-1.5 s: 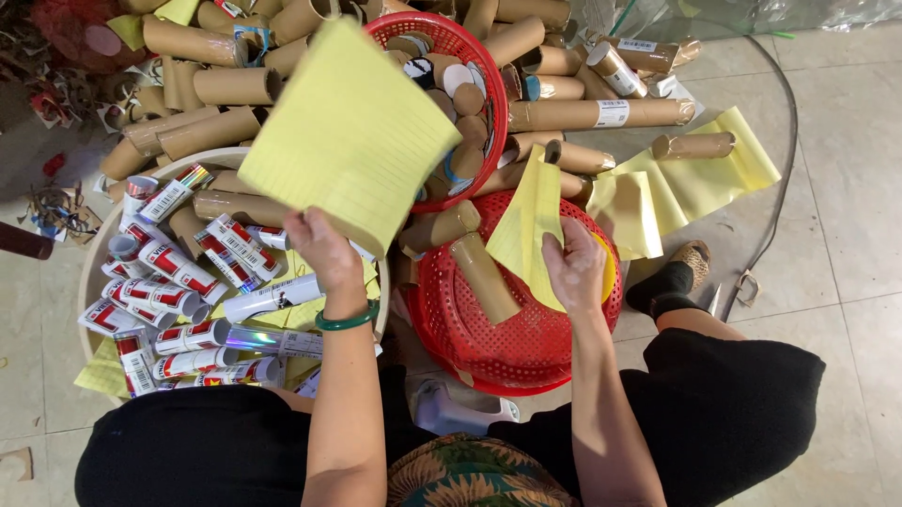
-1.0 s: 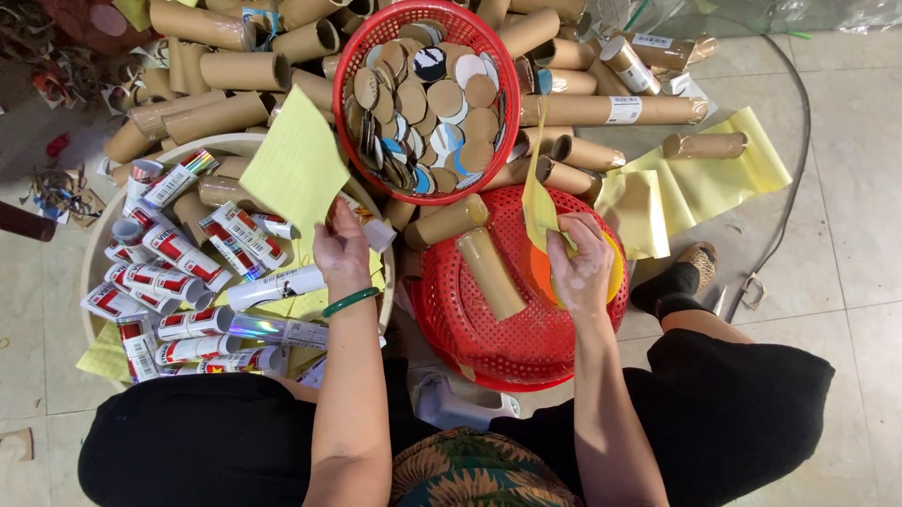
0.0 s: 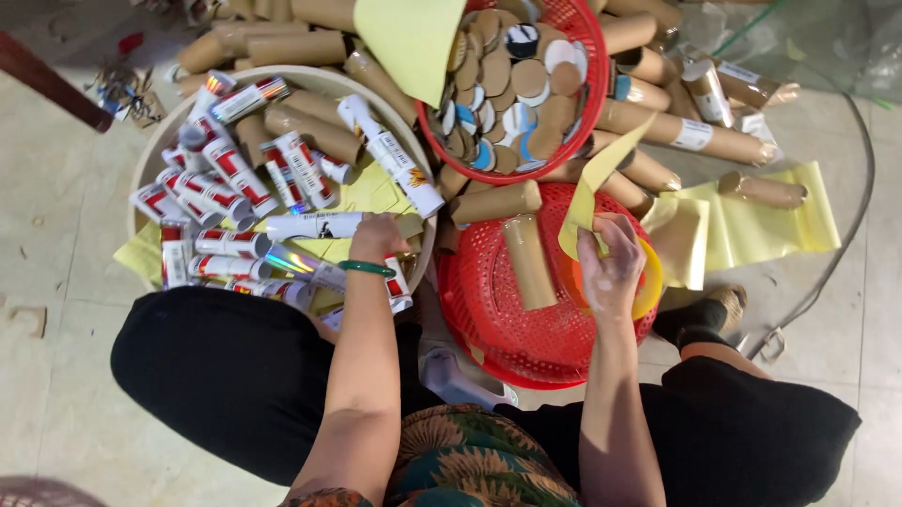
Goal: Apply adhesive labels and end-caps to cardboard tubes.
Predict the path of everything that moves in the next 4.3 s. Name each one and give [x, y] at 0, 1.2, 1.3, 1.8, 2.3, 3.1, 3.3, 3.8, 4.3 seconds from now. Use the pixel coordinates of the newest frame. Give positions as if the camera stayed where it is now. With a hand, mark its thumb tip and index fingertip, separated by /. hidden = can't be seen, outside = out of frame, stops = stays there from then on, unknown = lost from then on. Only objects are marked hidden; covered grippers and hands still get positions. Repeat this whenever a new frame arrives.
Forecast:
yellow paper sheet: [595, 183] [568, 221] [572, 231] [598, 219] [612, 251] stops
red and white rolled decal: hidden [477, 197] [487, 199] [508, 227] [519, 237] [524, 238] [540, 228] [507, 218] [493, 201]
white barcode label: hidden hidden hidden hidden [522, 241] [530, 233] [548, 224] [575, 226] [539, 171]
left hand: [410, 251]/[391, 228] [463, 180]/[468, 167] [474, 175]/[481, 168] [500, 186]/[542, 200] [524, 212]/[536, 211] [540, 246]/[542, 232] [546, 253]/[538, 207] [524, 227]/[528, 208] [505, 209]/[514, 182]
right hand: [581, 229]/[583, 222] [540, 275]/[548, 243] [528, 285]/[541, 244] [498, 273]/[526, 220] [537, 238]/[543, 230] [598, 233]/[610, 226] [541, 245]/[548, 239] [576, 228]/[574, 226] [571, 235]/[574, 224]

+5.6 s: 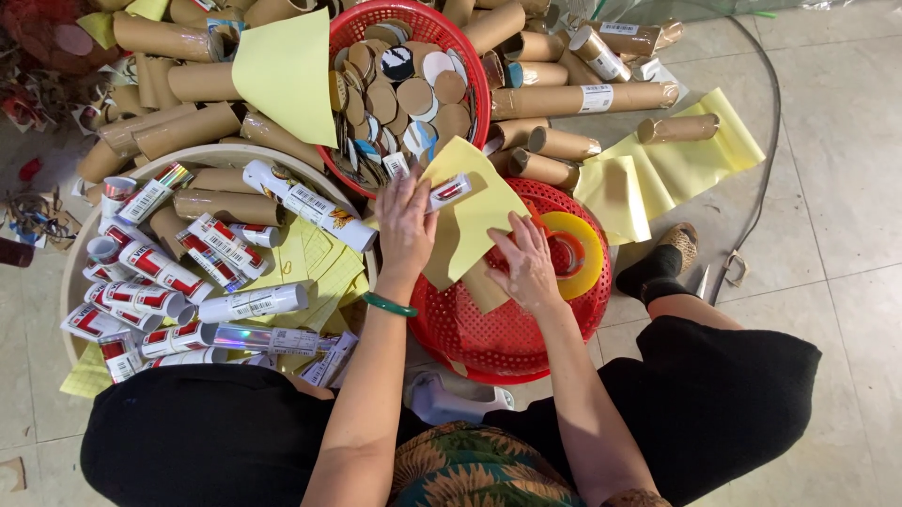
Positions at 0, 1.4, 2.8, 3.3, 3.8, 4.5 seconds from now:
yellow paper sheet: [468, 211] [462, 223] [438, 238] [429, 226] [419, 233] [401, 209]
left hand: [439, 211]/[426, 185] [465, 241]/[462, 237] [462, 219]/[466, 212] [447, 207]/[447, 196] [418, 198]/[422, 199] [431, 195]/[432, 182]
right hand: [488, 270]/[494, 228] [491, 250]/[500, 240] [473, 241]/[512, 205] [466, 254]/[473, 220] [485, 251]/[472, 232] [479, 247]/[483, 235]

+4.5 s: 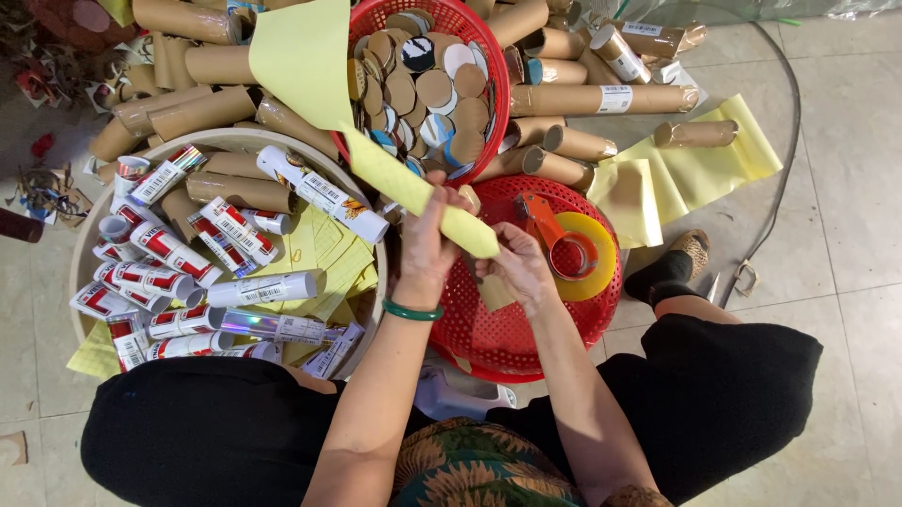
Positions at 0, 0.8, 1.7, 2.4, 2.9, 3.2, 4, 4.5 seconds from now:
yellow paper sheet: [423, 197] [389, 188] [506, 201] [525, 226] [507, 250] [509, 256] [500, 239] [495, 236]
brown cardboard tube: [496, 289] [509, 210] [491, 239] [504, 239] [504, 254] [505, 258] [497, 243] [486, 250]
left hand: [442, 189]/[444, 176] [388, 173]/[393, 172] [508, 235]/[496, 201] [510, 257]/[504, 208] [508, 270]/[517, 222] [506, 275]/[522, 225] [485, 231]/[491, 215] [491, 268]/[490, 222]
right hand: [487, 244]/[491, 232] [505, 236]/[502, 214] [515, 233]/[478, 226] [536, 226]/[545, 194] [524, 234]/[517, 223] [509, 258]/[520, 229] [512, 236]/[513, 221] [507, 228]/[508, 225]

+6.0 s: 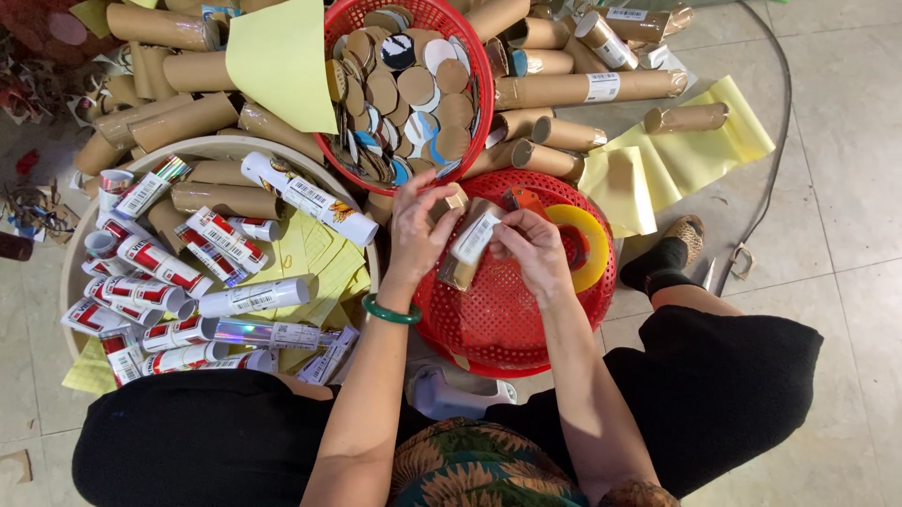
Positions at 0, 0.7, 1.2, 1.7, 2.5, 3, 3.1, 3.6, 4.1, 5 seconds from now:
white barcode label: [476, 235] [481, 243] [481, 236] [486, 228] [498, 211] [477, 199] [490, 223] [509, 228] [505, 232] [491, 221]
brown cardboard tube: [467, 251] [467, 251] [467, 251] [467, 251] [467, 251] [467, 251] [467, 251] [471, 233] [477, 223] [482, 215]
white label backing paper: hidden hidden hidden hidden [441, 212] [586, 225] [621, 229] [841, 249] hidden hidden
left hand: [456, 215]/[458, 198] [483, 225]/[484, 220] [486, 234]/[488, 222] [486, 230]/[482, 223] [414, 202]/[412, 202] [435, 198]/[434, 195] [474, 216]/[474, 218] [478, 254]/[446, 223] [452, 217]/[477, 211] [483, 231]/[479, 204]
right hand: [497, 229]/[497, 228] [504, 225]/[500, 223] [501, 228]/[501, 228] [494, 229]/[491, 226] [542, 222]/[539, 223] [545, 197]/[513, 187] [519, 210]/[495, 196] [529, 221]/[535, 203] [515, 225]/[523, 207] [515, 218]/[546, 188]

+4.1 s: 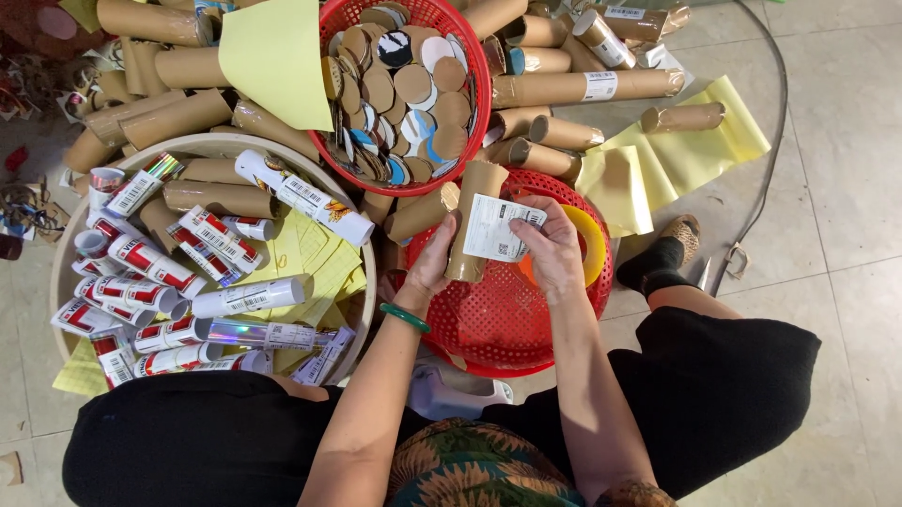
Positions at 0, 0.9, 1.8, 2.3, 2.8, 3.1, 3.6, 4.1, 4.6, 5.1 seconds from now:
white barcode label: [503, 230] [490, 219] [545, 208] [513, 256] [473, 277] [477, 276] [473, 262] [479, 265] [471, 280] [480, 255]
brown cardboard tube: [475, 221] [480, 213] [531, 205] [509, 250] [474, 270] [476, 270] [473, 262] [479, 245] [474, 268] [478, 262]
left hand: [450, 215]/[475, 208] [481, 229]/[477, 201] [513, 245]/[495, 221] [499, 271]/[501, 235] [451, 232]/[445, 238] [428, 222]/[433, 230] [433, 219]/[430, 222] [479, 277]/[482, 231] [475, 273]/[469, 237] [427, 192]/[410, 169]
right hand: [513, 222]/[521, 205] [513, 215]/[545, 185] [515, 215]/[541, 186] [537, 208]/[540, 193] [482, 233]/[489, 218] [486, 231]/[486, 220] [470, 260]/[485, 219] [478, 254]/[504, 194] [475, 252]/[498, 216] [462, 272]/[498, 218]

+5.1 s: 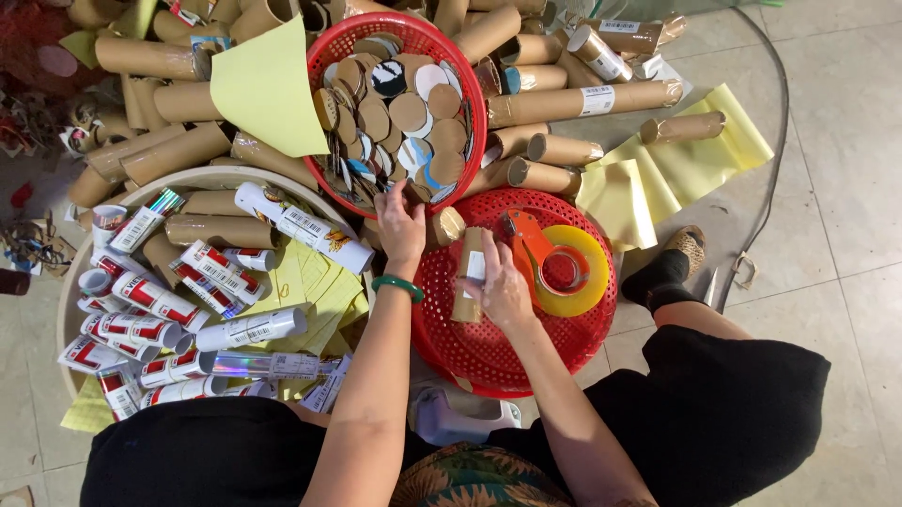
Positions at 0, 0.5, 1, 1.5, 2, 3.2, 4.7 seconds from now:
yellow paper sheet: [482, 230] [484, 220] [469, 256] hidden hidden hidden hidden
brown cardboard tube: [471, 275] [471, 257] [465, 264] [462, 268] [462, 266] [459, 263] [454, 257]
round cardboard end-cap: hidden [412, 193] [436, 230] [456, 258] stops
orange tape dispenser with yellow tape: [558, 266] [558, 266] [558, 266] [558, 266] [558, 266] [552, 253] [560, 298]
left hand: [422, 205]/[404, 182] [406, 194]/[397, 201] [423, 224]/[421, 226] [447, 245]/[442, 243] [447, 251]/[440, 237] [446, 246]/[444, 237] [411, 200]/[414, 204]
right hand: [458, 284]/[492, 229] [462, 265]/[492, 217] [452, 283]/[477, 241] [451, 286]/[477, 243] [449, 291]/[473, 237] [500, 287]/[543, 222] [573, 334]/[567, 313]

